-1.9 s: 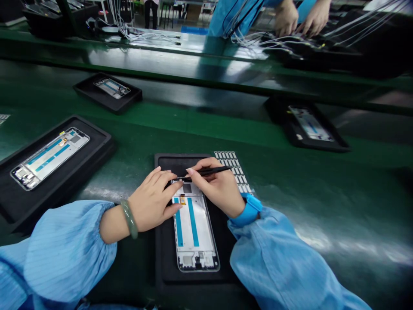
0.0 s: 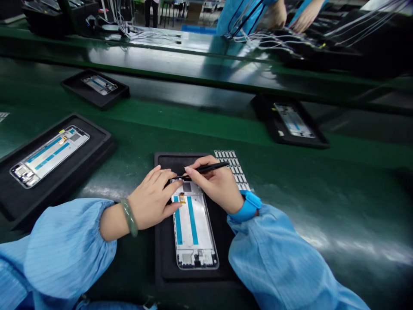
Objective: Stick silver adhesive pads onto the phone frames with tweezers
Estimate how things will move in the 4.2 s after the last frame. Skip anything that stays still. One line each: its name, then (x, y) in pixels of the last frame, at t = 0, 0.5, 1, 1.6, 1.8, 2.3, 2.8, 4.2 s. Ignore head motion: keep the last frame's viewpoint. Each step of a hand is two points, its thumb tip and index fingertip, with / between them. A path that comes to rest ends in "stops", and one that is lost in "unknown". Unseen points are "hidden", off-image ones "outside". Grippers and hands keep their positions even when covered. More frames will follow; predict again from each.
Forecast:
black tweezers: (205, 170) (205, 171) (205, 171) (198, 170) (200, 169) (200, 170) (282, 146) (287, 194)
black tray with phone frame: (193, 219) (193, 218) (193, 219) (194, 220) (195, 219) (194, 221) (203, 234) (142, 95)
right hand: (187, 169)/(191, 168) (187, 170)/(192, 169) (187, 170)/(191, 170) (183, 169)/(185, 169) (185, 168)/(189, 168) (186, 169)/(189, 170) (278, 131)/(260, 141) (267, 191)/(262, 185)

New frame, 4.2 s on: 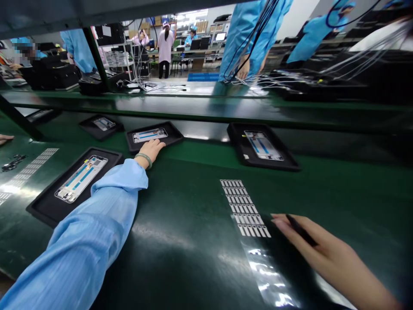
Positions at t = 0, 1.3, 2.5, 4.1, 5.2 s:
black tweezers: (299, 230) (246, 231) (230, 218) (226, 234) (217, 239)
black tray with phone frame: (154, 136) (144, 136) stops
clear sheet of silver adhesive pads: (249, 220) (224, 220) (201, 218) (203, 224) (202, 228)
left hand: (164, 153)/(164, 146) (219, 227)/(228, 220) (200, 203)/(198, 219) (204, 228)/(194, 234) (207, 241)/(202, 238)
right hand: (277, 226)/(273, 219) (235, 230)/(231, 223) (207, 212)/(209, 216) (211, 233)/(208, 232) (209, 245)/(207, 233)

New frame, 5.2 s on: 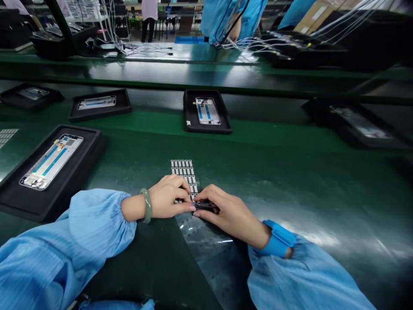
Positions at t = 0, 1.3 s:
black tweezers: (204, 206) (210, 236)
right hand: (197, 211)/(195, 202) (210, 228)/(197, 227)

